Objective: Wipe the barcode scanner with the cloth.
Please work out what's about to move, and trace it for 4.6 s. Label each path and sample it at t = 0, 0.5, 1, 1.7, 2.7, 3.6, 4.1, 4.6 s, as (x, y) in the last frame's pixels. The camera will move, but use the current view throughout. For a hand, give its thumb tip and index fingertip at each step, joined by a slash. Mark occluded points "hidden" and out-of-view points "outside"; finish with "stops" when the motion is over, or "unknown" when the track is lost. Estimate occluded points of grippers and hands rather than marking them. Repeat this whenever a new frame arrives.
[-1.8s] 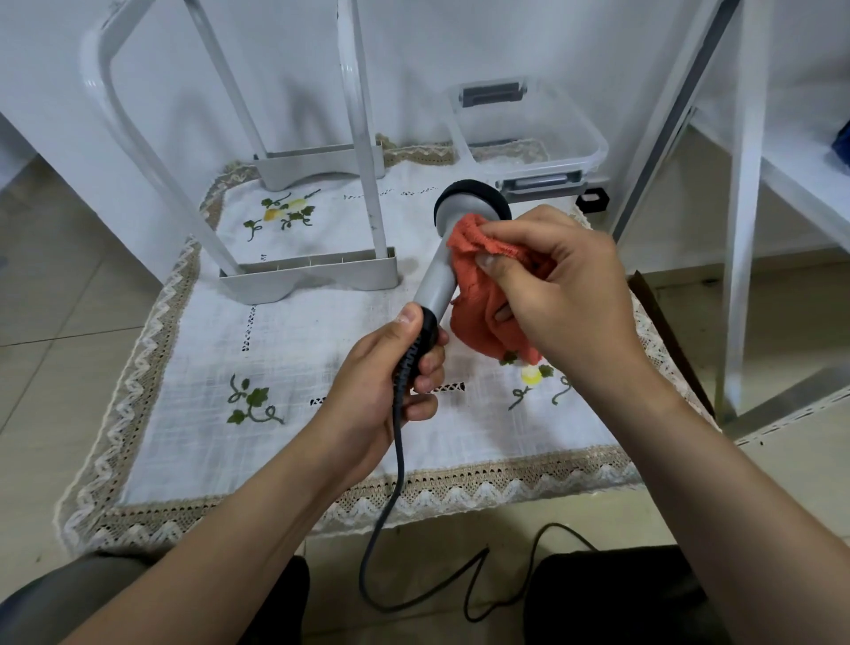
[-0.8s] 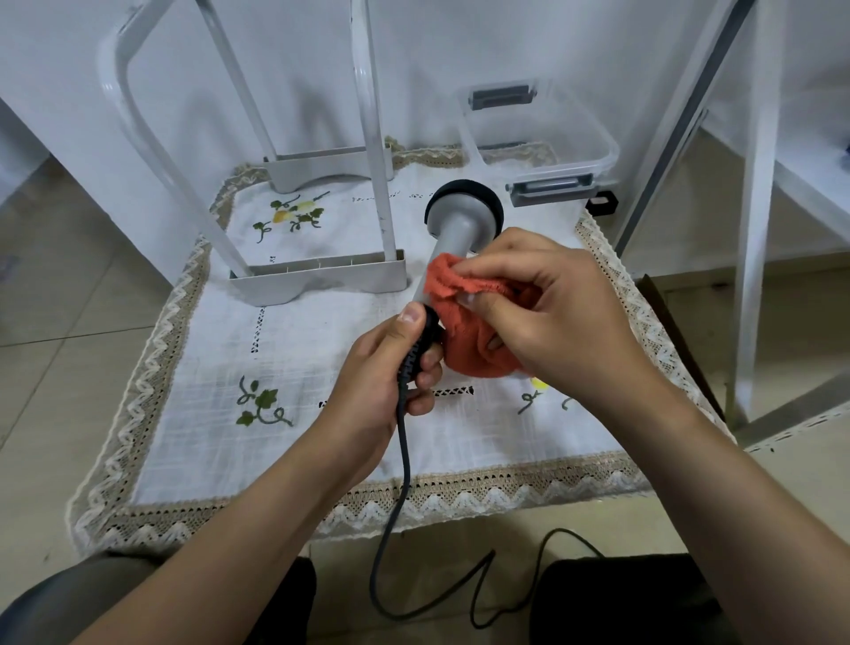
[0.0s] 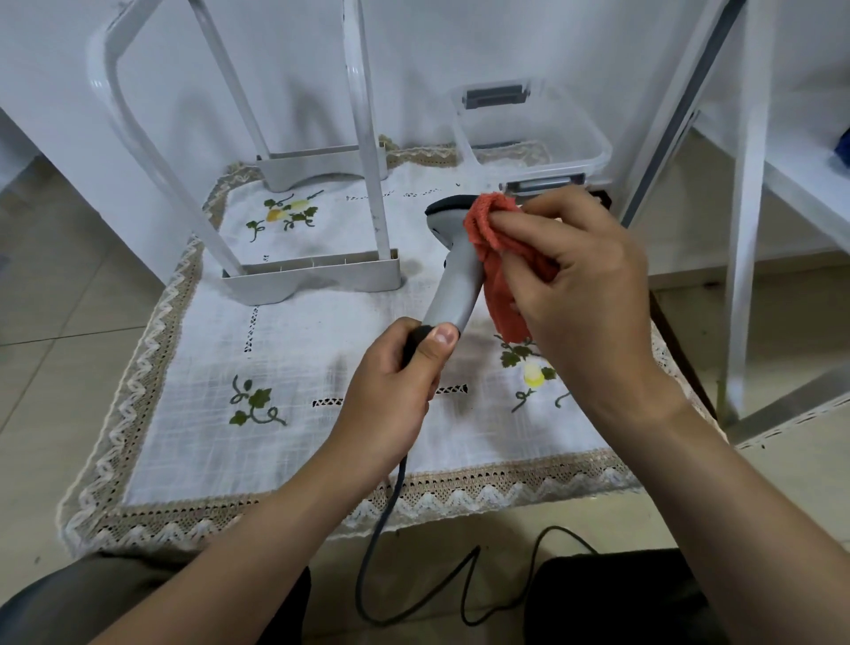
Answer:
gray and black barcode scanner: (461, 267) (454, 274) (433, 258) (462, 265) (438, 269) (431, 236) (455, 236) (461, 236)
red-orange cleaning cloth: (499, 266) (483, 299) (455, 331) (505, 263) (469, 312) (505, 318) (501, 314) (490, 295)
left hand: (450, 322)/(442, 360) (450, 327)/(440, 363) (422, 312)/(424, 343) (447, 320)/(437, 352) (438, 317)/(423, 355) (417, 298)/(415, 326) (435, 329)/(405, 322) (446, 342)/(409, 318)
right hand: (501, 235)/(490, 211) (492, 263)/(466, 241) (457, 292)/(429, 276) (522, 231)/(504, 206) (477, 272)/(452, 250) (514, 260)/(501, 249) (516, 216)/(496, 244) (528, 204)/(493, 229)

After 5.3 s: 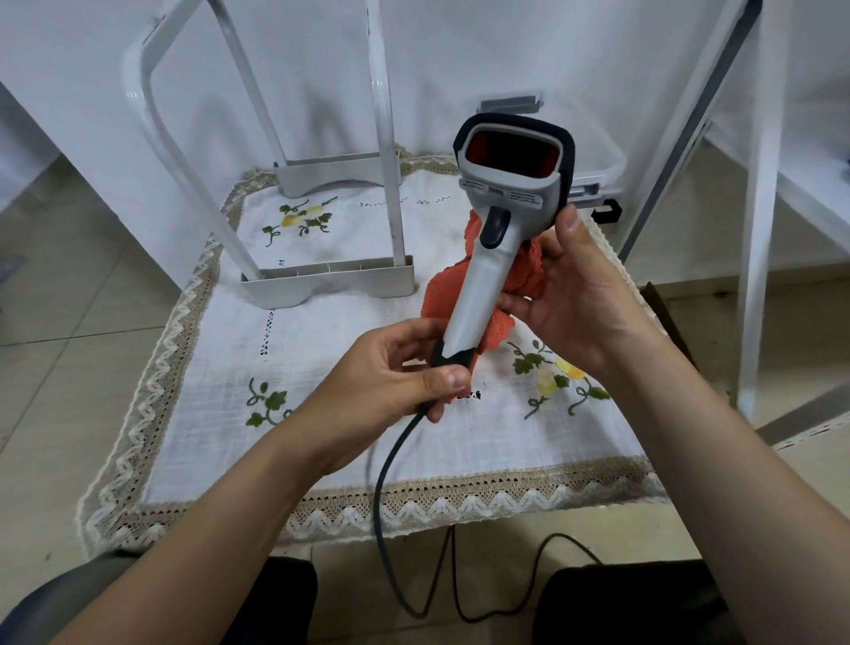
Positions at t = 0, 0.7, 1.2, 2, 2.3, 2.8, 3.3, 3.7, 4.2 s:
gray and black barcode scanner: (494, 246) (473, 241) (451, 248) (463, 266) (452, 267) (427, 254) (429, 270) (419, 264) (430, 271)
red-orange cleaning cloth: (511, 279) (507, 283) (506, 257) (494, 270) (477, 274) (510, 246) (522, 224) (522, 233) (496, 232)
left hand: (466, 379)/(466, 340) (457, 361)/(470, 338) (454, 355)/(459, 346) (463, 369)/(460, 341) (458, 380)/(448, 333) (434, 365)/(432, 334) (425, 378)/(415, 335) (418, 373)/(406, 334) (427, 375)/(410, 331)
right hand: (552, 202)/(492, 228) (527, 221)/(502, 235) (508, 242)/(503, 221) (501, 249)/(488, 230) (491, 261)/(477, 250) (532, 227)/(525, 209) (525, 211)/(525, 195) (527, 226)/(540, 235) (499, 218)/(486, 206)

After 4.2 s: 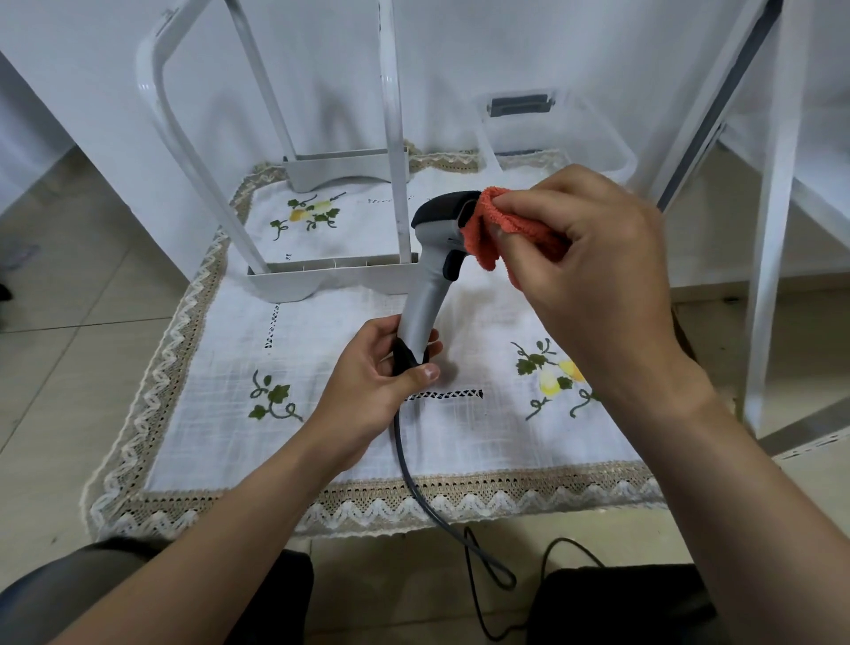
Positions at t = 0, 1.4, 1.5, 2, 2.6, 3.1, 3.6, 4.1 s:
gray and black barcode scanner: (436, 269) (472, 271) (466, 270) (444, 321) (431, 316) (417, 299) (422, 288) (417, 290)
red-orange cleaning cloth: (502, 231) (515, 310) (514, 304) (503, 336) (499, 329) (504, 303) (484, 326) (489, 322)
left hand: (429, 374)/(414, 328) (460, 388)/(455, 326) (461, 394)/(456, 314) (464, 338)/(466, 336) (443, 308)/(449, 309) (423, 295)/(438, 297) (425, 284)/(440, 284) (424, 286)/(441, 297)
right hand: (505, 217)/(493, 205) (521, 255)/(523, 224) (527, 253)/(521, 208) (476, 264)/(478, 236) (456, 275)/(470, 230) (491, 271)/(521, 254) (464, 290)/(483, 274) (485, 285)/(520, 307)

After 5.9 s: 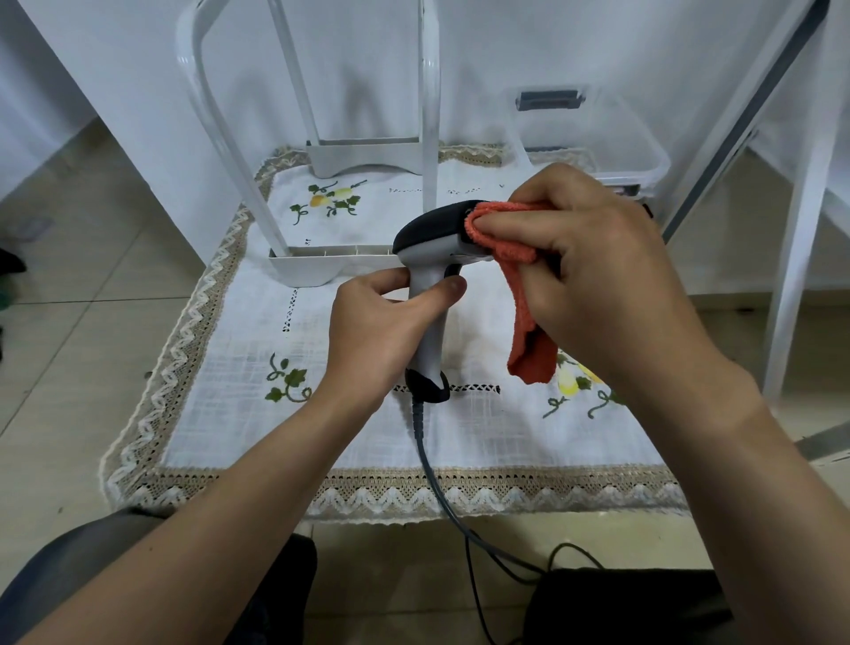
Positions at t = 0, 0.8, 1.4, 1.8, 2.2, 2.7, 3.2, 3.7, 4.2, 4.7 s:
right hand: (520, 241)/(481, 219) (526, 242)/(478, 225) (532, 241)/(481, 224) (530, 246)/(477, 231) (532, 244)/(478, 230) (532, 242)/(482, 228) (532, 244)/(479, 225) (541, 236)/(491, 218) (537, 237)/(490, 221) (534, 237)/(487, 221)

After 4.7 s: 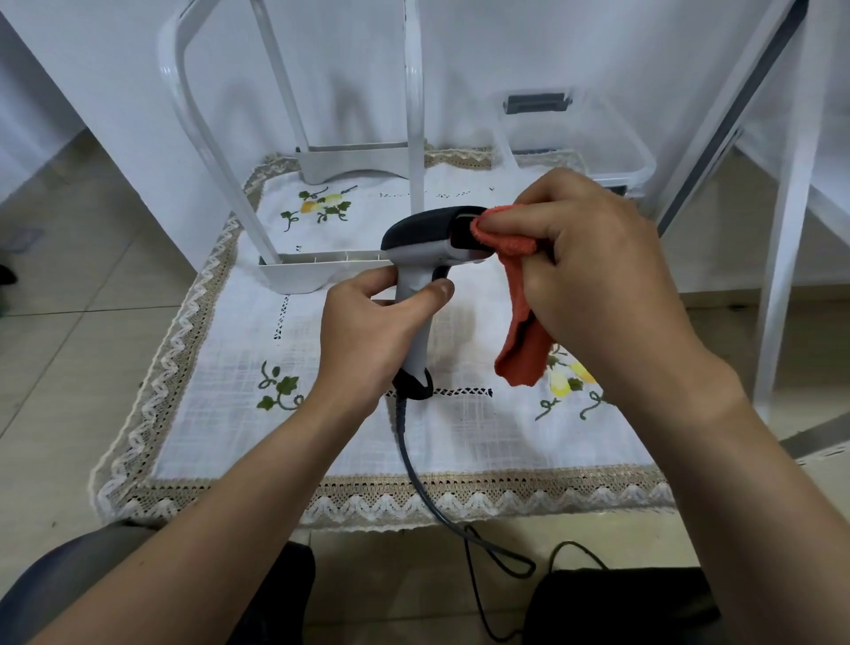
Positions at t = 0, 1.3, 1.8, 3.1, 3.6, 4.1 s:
red-orange cleaning cloth: (518, 295) (522, 300) (528, 307) (501, 321) (483, 327) (510, 316)
right hand: (520, 240)/(473, 225) (529, 241)/(480, 226) (525, 238)/(480, 223) (521, 254)/(474, 216) (491, 256)/(441, 211) (532, 243)/(482, 211)

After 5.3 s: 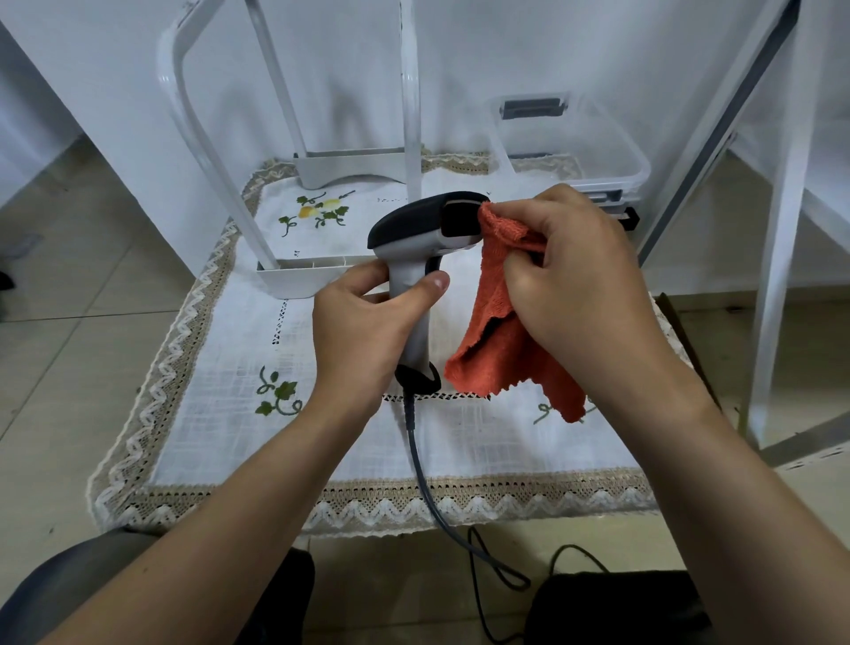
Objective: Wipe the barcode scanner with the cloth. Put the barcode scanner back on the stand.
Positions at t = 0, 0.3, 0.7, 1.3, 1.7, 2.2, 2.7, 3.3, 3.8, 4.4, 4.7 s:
gray and black barcode scanner: (409, 275) (408, 277) (402, 277) (400, 272) (405, 286) (371, 221) outside outside outside outside outside
red-orange cleaning cloth: (502, 321) (484, 324) (468, 327) (518, 329) (507, 335) (497, 337) (557, 163) outside outside outside (527, 17)
left hand: (443, 274)/(430, 269) (441, 275)/(430, 270) (436, 273)/(429, 276) (437, 272)/(413, 271) (416, 281)/(401, 278) (390, 192)/(341, 195) outside outside outside outside outside
right hand: (519, 244)/(476, 211) (502, 250)/(462, 209) (476, 258)/(430, 215) (524, 266)/(488, 241) (528, 286)/(496, 259) (383, 214)/(417, 247) (410, 65)/(454, 65) outside outside outside outside

